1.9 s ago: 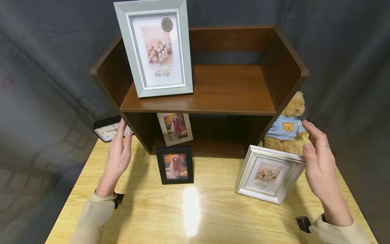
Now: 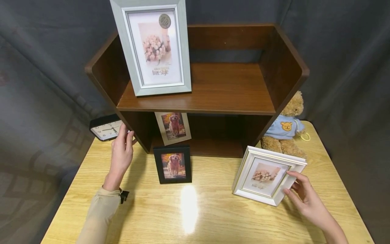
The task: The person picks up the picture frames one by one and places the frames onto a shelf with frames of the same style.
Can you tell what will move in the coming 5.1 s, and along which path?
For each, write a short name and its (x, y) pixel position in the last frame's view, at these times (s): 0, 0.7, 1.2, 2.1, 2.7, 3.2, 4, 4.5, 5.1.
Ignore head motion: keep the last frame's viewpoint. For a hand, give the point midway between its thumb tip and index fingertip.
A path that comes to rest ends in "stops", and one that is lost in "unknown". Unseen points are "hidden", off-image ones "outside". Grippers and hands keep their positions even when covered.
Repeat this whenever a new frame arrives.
right hand: (292, 183) (290, 184) (290, 184) (292, 187) (295, 188) (296, 187) (299, 188) (299, 187) (298, 184)

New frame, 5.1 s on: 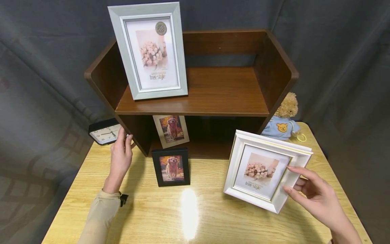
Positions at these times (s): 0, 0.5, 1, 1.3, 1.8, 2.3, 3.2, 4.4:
white picture frame with gold trim: (261, 172) (260, 169) (261, 166) (260, 162) (259, 156) (259, 152) (257, 141) (255, 116)
right hand: (292, 182) (292, 180) (296, 175) (296, 171) (297, 165) (299, 160) (298, 148) (295, 118)

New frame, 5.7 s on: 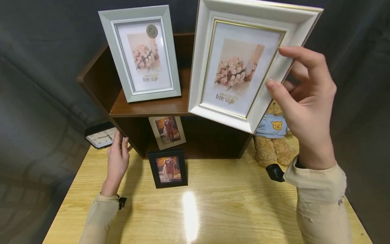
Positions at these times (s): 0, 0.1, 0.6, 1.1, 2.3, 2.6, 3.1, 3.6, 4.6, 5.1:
white picture frame with gold trim: (239, 68) (239, 66) (231, 52) (226, 51) (221, 56) stops
right hand: (279, 66) (280, 67) (263, 49) (256, 42) (252, 43) (254, 41) (254, 41) (260, 40) (263, 92) (225, 140)

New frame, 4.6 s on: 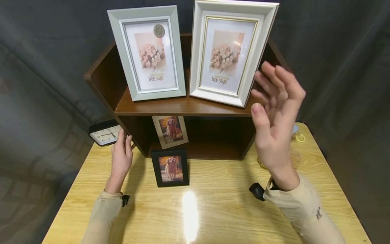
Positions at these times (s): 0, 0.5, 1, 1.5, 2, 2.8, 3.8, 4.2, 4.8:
right hand: (267, 87) (230, 135) (208, 151) (195, 161) (187, 164) (182, 168) (180, 171) (183, 170) (189, 168)

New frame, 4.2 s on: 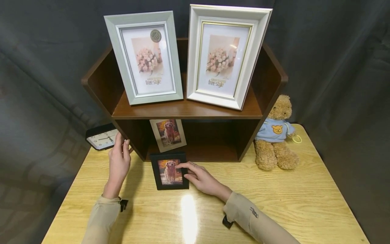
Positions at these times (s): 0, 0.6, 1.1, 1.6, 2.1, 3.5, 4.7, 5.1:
small black picture frame with dog photo: (170, 171) (175, 170) (179, 167) (187, 157) (192, 152) (209, 135) stops
right hand: (181, 173) (187, 171) (190, 168) (199, 158) (205, 154) (221, 135) (222, 138) (223, 139)

